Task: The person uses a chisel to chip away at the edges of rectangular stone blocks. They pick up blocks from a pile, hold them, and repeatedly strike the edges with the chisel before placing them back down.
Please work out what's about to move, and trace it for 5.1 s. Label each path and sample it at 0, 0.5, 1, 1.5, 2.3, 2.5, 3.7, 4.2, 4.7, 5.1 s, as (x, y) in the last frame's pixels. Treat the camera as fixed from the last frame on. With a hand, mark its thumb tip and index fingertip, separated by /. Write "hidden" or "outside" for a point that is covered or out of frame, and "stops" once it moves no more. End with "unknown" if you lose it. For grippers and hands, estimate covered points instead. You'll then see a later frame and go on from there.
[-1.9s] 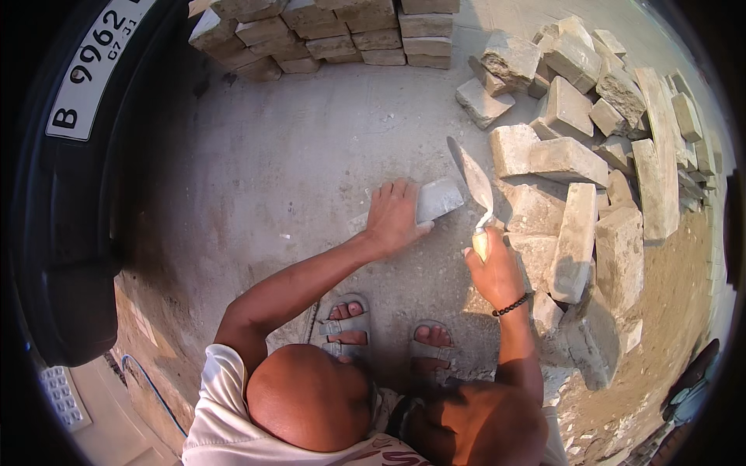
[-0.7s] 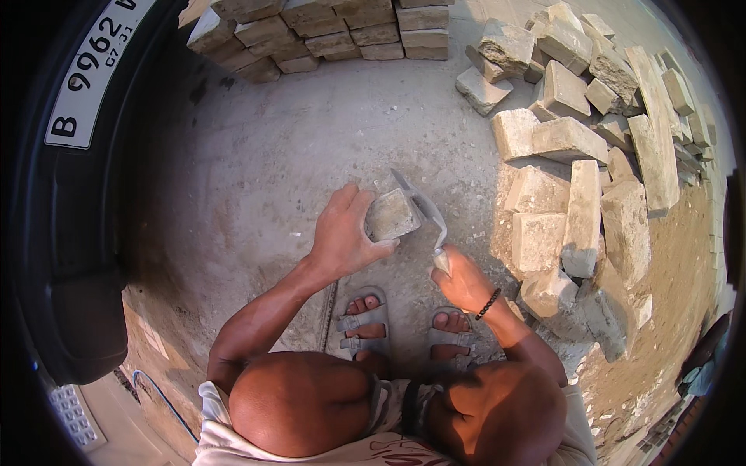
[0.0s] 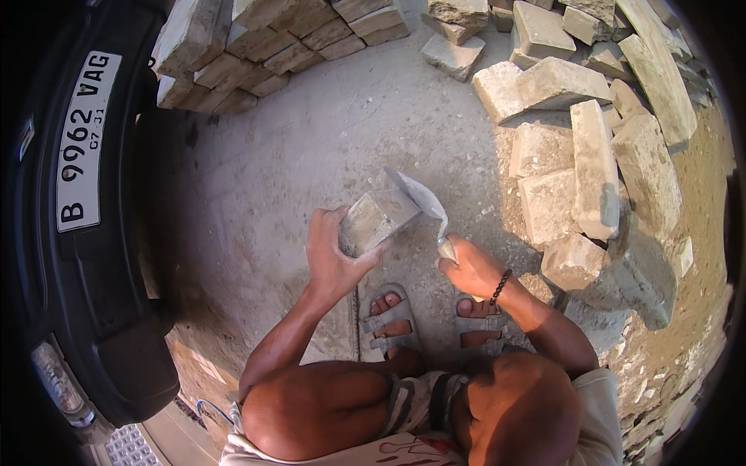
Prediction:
pointed metal trowel with wooden handle: (429, 204) (431, 177) (447, 197) (451, 160) (464, 119) (446, 120) (413, 131) (406, 131) (381, 182) (393, 165)
smooth gray paving block: (378, 218) (374, 214) (391, 197) (392, 188) (364, 179) (367, 179) (377, 188) (354, 209) (362, 207) (365, 201)
left hand: (379, 246)/(349, 208) (380, 242)/(345, 202) (401, 234)/(376, 199) (405, 228)/(363, 193) (381, 214)/(337, 194) (379, 208)/(336, 193) (391, 222)/(348, 211) (367, 240)/(327, 228) (373, 232)/(336, 220) (373, 232)/(337, 216)
right hand: (439, 262)/(444, 244) (442, 254)/(449, 235) (463, 236)/(462, 228) (466, 221)/(469, 216) (489, 205)/(485, 181) (480, 205)/(480, 178) (462, 208)/(461, 180) (445, 212)/(447, 175) (441, 230)/(439, 203) (442, 214)/(445, 188)

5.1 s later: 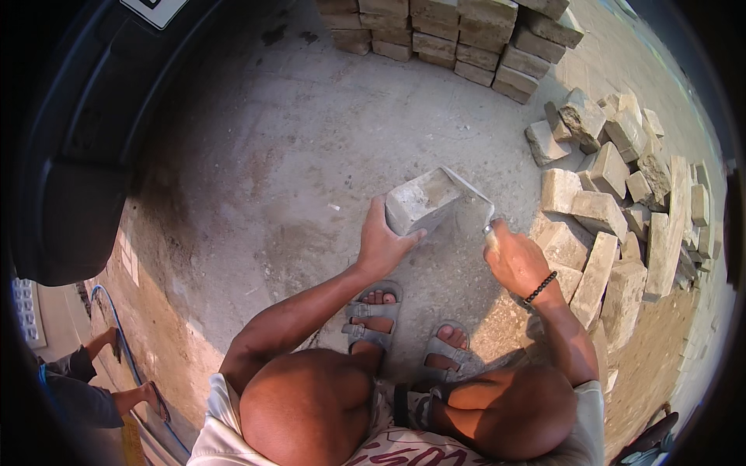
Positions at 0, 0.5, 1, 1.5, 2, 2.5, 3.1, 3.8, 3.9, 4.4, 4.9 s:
pointed metal trowel with wooden handle: (474, 192) (508, 189) (428, 230) (515, 187) (465, 239) (499, 224) (470, 243) (467, 261) (471, 257) (453, 234) (489, 232)
smooth gray paving block: (422, 203) (427, 189) (403, 215) (416, 216) (420, 217) (418, 228) (416, 232) (420, 232) (420, 233) (419, 234) (414, 233)
left hand: (421, 233)/(395, 199) (428, 213)/(410, 177) (352, 200)/(339, 205) (369, 207)/(373, 215) (405, 226)/(369, 196) (404, 249)/(364, 203) (401, 254)/(364, 211) (392, 236)/(360, 211) (391, 237)/(361, 213) (391, 233)/(380, 224) (395, 230)/(375, 213)
right hand: (490, 252)/(500, 234) (500, 249)/(509, 234) (453, 287)/(460, 258) (504, 247)/(517, 232) (460, 289)/(472, 275) (464, 288)/(467, 280) (450, 291)/(459, 282) (441, 301)/(448, 297) (442, 304)/(449, 300) (446, 291)/(457, 278) (467, 280)/(472, 275)

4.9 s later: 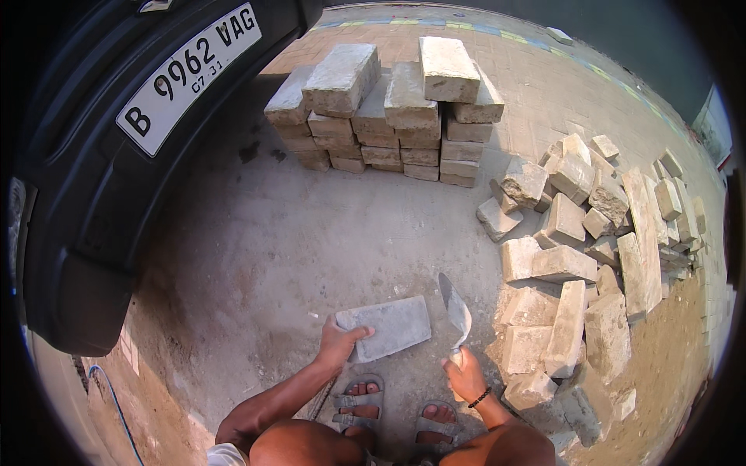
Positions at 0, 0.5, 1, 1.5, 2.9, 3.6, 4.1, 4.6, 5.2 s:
pointed metal trowel with wooden handle: (457, 315) (490, 323) (499, 336) (472, 347) (564, 443) (565, 403) (458, 337) (443, 305) (396, 295)
smooth gray paving block: (385, 329) (384, 126) (409, 56) (396, 60) (396, 60) (396, 60) (396, 60) hidden hidden
mortar-crusted paving block: (567, 327) (567, 327) (567, 327) (567, 327) (568, 332) (488, 301) (370, 272) (382, 300) (360, 318)
left hand: (367, 329)/(350, 315) (341, 127)/(340, 125) (416, 88)/(376, 58) (504, 222)/(528, 178) (563, 351)/(547, 316) (478, 291)/(468, 273) (378, 280)/(355, 245) (368, 322)/(353, 276) (343, 352)/(322, 310)
right hand: (443, 361)/(449, 356) (464, 371)/(469, 368) (470, 378)/(475, 374) (453, 391)/(456, 387) (515, 455)/(517, 453) (513, 427)/(523, 423) (447, 389)/(456, 374) (438, 357)/(447, 339) (412, 350)/(421, 335)

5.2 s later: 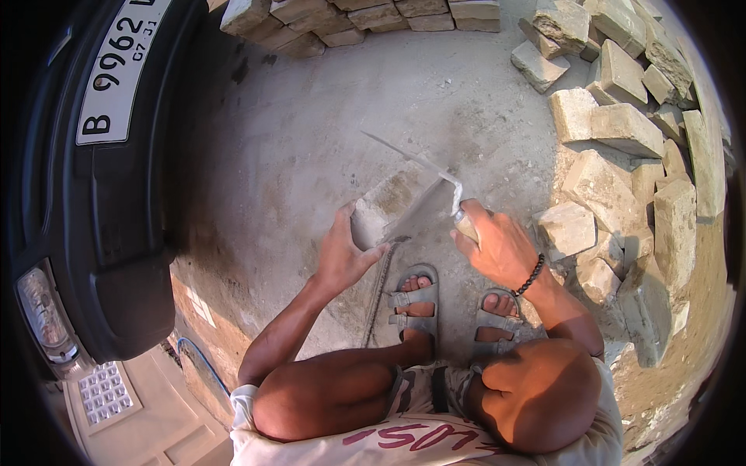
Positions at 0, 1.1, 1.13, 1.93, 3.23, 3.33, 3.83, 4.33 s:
pointed metal trowel with wooden handle: (431, 170) (442, 176) (445, 171) (461, 154) (464, 176) (458, 159) (410, 227) (453, 168)
left hand: (384, 249)/(351, 205) (403, 253)/(367, 209) (402, 254)/(368, 211) (414, 233)/(378, 196) (400, 243)/(364, 214) (398, 244)/(361, 214) (405, 240)/(367, 206) (392, 251)/(356, 226)
right hand: (460, 236)/(469, 217) (472, 239)/(480, 217) (471, 240)/(478, 218) (483, 225)/(487, 199) (480, 223)/(486, 203) (477, 223)/(482, 202) (456, 267)/(461, 244) (471, 226)/(479, 207)

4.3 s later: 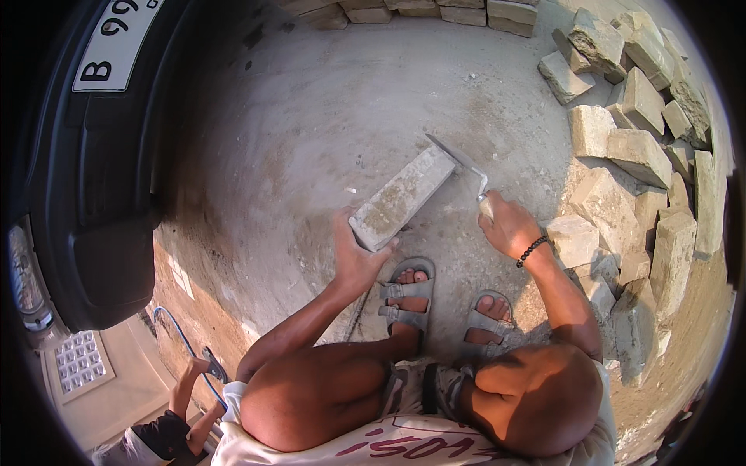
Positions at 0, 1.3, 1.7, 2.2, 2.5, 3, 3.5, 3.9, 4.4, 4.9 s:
pointed metal trowel with wooden handle: (464, 163) (432, 167) (438, 178) (429, 174) (424, 193) (434, 173) (486, 153) (514, 144) (430, 187) (447, 183)
mortar-crusted paving block: (402, 197) (384, 206) (388, 204) (395, 199) (395, 200) (394, 198) (403, 190) (389, 199) (389, 194) (401, 190)
left hand: (391, 241)/(356, 210) (392, 226)/(367, 185) (393, 225)/(371, 184) (402, 219)/(378, 177) (402, 219)/(379, 177) (404, 215)/(379, 172) (398, 222)/(371, 173) (388, 227)/(358, 180) (385, 222)/(359, 170) (393, 218)/(364, 167)
right hand: (475, 224)/(484, 206) (451, 233)/(457, 219) (450, 228)/(456, 215) (444, 224)/(450, 215) (447, 246)/(454, 235) (452, 233)/(459, 223) (483, 225)/(492, 208) (492, 240)/(500, 220) (446, 246)/(454, 231) (450, 243)/(458, 231)

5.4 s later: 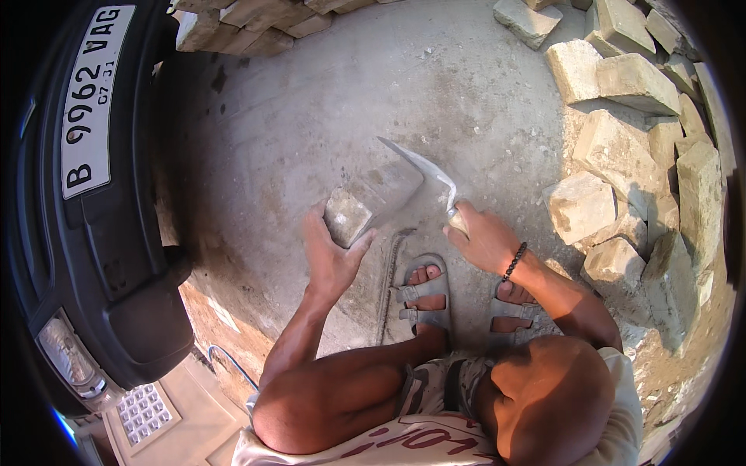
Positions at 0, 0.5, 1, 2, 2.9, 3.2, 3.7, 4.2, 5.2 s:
pointed metal trowel with wooden handle: (429, 170) (444, 148) (405, 185) (405, 185) (397, 225) (413, 205) (445, 194) (400, 269) (414, 152)
mortar-crusted paving block: (371, 203) (350, 230) (359, 249) (366, 234) (379, 237) (380, 248) (379, 239) (386, 222) (346, 202)
left hand: (374, 232)/(330, 197) (345, 272)/(307, 252) (359, 287)/(326, 272) (366, 268)/(333, 239) (343, 245)/(369, 234) (342, 254)/(373, 240) (343, 245)/(376, 232) (351, 228)/(385, 218) (334, 203)/(314, 194)
right hand: (450, 233)/(460, 219) (456, 216)/(464, 197) (432, 241)/(439, 227) (423, 233)/(434, 230) (445, 241)/(454, 221) (445, 245)/(454, 226) (455, 244)/(465, 227) (454, 280)/(457, 256) (414, 234)/(422, 220)

